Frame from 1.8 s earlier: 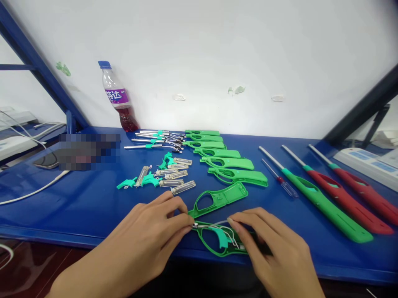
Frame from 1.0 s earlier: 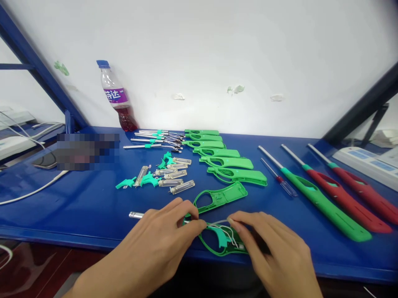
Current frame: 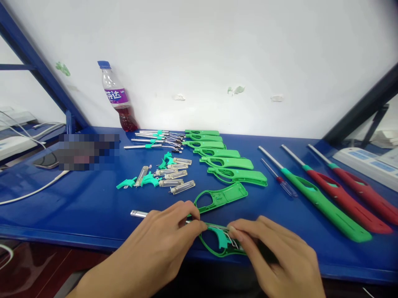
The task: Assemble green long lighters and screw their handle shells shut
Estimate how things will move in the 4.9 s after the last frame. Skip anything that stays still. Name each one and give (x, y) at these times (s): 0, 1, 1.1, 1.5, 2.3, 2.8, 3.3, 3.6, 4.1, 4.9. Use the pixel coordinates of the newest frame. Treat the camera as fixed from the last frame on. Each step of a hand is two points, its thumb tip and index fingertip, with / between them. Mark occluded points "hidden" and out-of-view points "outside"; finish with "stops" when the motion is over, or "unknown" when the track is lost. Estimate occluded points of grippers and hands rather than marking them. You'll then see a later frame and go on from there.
green lighter body with metal tube and trigger: (225, 239) (225, 239) (224, 241) (207, 249) stops
clear plastic gas tank: (172, 183) (175, 183) (175, 183) (174, 186) (210, 162) (208, 165) (207, 164) (215, 160) (198, 175) (188, 188)
left hand: (183, 229)/(206, 232) (178, 193)/(176, 193) (176, 191)/(175, 191) (169, 186)/(174, 178) (150, 175)/(159, 178) (153, 177)/(155, 182) (154, 171)/(156, 175) (155, 172)/(158, 175) (162, 169)/(165, 172) (173, 179)/(175, 187)
right hand: (239, 232)/(233, 232) (246, 221)/(241, 221) (242, 219)/(237, 219) (181, 188)/(179, 193) (213, 163)/(214, 170) (209, 167)/(214, 175) (210, 166)/(211, 173) (212, 156)/(210, 169) (192, 183)/(199, 180) (185, 196)/(183, 190)

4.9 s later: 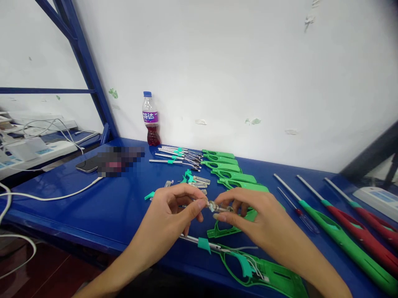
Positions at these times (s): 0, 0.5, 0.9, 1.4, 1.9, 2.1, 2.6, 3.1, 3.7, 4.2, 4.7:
green lighter body with metal tube and trigger: (248, 267) (248, 267) (248, 267) (248, 267) (248, 267) (248, 267) (248, 267) (250, 266) (225, 244) (230, 247) (230, 247)
clear plastic gas tank: (219, 208) (221, 208) (222, 210) (221, 215) (219, 218) (219, 219) (218, 220) (249, 191) (246, 202) (246, 236) (247, 233)
left hand: (210, 198)/(207, 205) (219, 206)/(208, 211) (217, 207)/(207, 215) (208, 209)/(204, 224) (208, 212)/(204, 231) (208, 213)/(204, 235) (213, 216)/(207, 235) (216, 256)/(223, 258) (202, 229)/(207, 233) (222, 231)/(224, 238) (223, 231)/(229, 237)
right hand: (214, 214)/(213, 209) (216, 212)/(213, 208) (216, 212)/(206, 207) (216, 217)/(215, 226) (219, 217)/(214, 227) (219, 218)/(216, 232) (215, 219)/(212, 230) (245, 200)/(240, 193) (247, 208)/(239, 203) (244, 231)/(240, 242) (244, 231)/(240, 243)

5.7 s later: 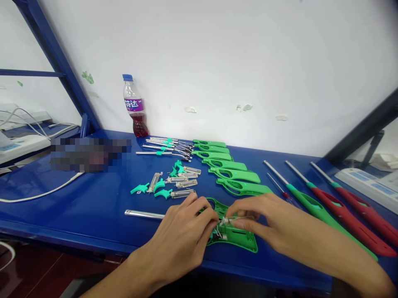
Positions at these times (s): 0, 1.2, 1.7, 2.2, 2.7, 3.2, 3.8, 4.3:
right hand: (229, 220)/(227, 230) (227, 218)/(223, 232) (236, 225)/(227, 219) (232, 226)/(227, 225) (228, 224)/(226, 227) (230, 225)/(227, 228) (233, 227)/(228, 225) (228, 226)/(228, 229)

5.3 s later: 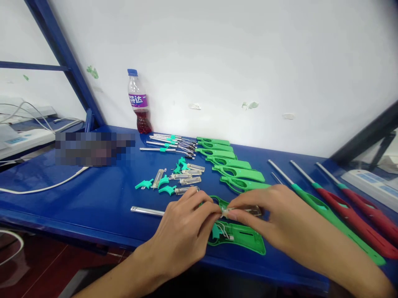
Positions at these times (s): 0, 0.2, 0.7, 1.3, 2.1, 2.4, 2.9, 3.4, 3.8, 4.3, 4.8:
green lighter body with metal tube and trigger: (223, 235) (222, 235) (226, 237) (225, 235) (227, 234) (227, 235) (229, 236) (230, 237) (231, 237) (230, 237) (233, 239)
clear plastic gas tank: (241, 212) (239, 212) (243, 221) (242, 229) (241, 231) (241, 232) (241, 231) (243, 231) stops
left hand: (217, 211)/(222, 216) (217, 209)/(222, 213) (220, 221)/(226, 224) (233, 245)/(226, 228) (233, 246)/(232, 219) (232, 245)/(231, 229) (232, 244)/(226, 236) (232, 245)/(227, 236) (231, 243)/(228, 236) (232, 244)/(229, 233) (230, 241)/(225, 241)
right hand: (225, 210)/(226, 219) (227, 207)/(226, 216) (236, 228)/(231, 227) (246, 234)/(240, 230) (249, 238)/(245, 232) stops

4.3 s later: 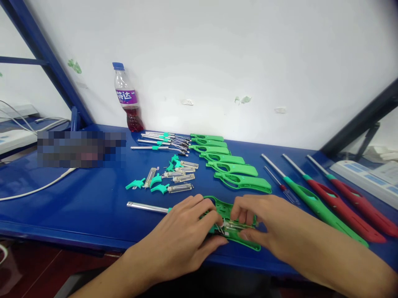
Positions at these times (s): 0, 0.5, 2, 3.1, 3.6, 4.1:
green lighter body with metal tube and trigger: (224, 233) (227, 235) (217, 232) (212, 230) stops
green handle shell cover half: (224, 208) (224, 208) (232, 205) (221, 202) (224, 199) (226, 223)
left hand: (226, 240)/(223, 230) (224, 237)/(219, 237) (201, 212)/(217, 210) (180, 201)/(192, 195) (180, 190)/(195, 182) (177, 202)/(195, 210)
right hand: (242, 233)/(237, 230) (240, 232)/(237, 229) (243, 199)/(242, 208) (239, 210)/(235, 195) (239, 210)/(234, 193) (239, 235)/(236, 232)

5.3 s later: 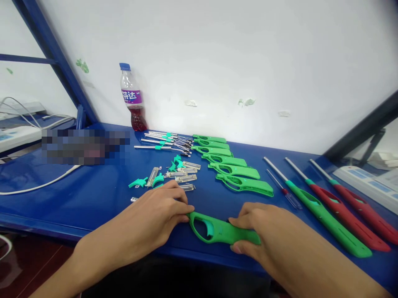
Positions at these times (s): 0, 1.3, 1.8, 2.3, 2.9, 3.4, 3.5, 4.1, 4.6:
right hand: (237, 242)/(234, 239) (235, 236)/(228, 232) (232, 234)/(228, 234) (237, 236)/(230, 237) (240, 242)/(227, 227) (246, 245)/(231, 233) (245, 242)/(231, 231) (242, 241)/(233, 236) (238, 226)/(229, 222)

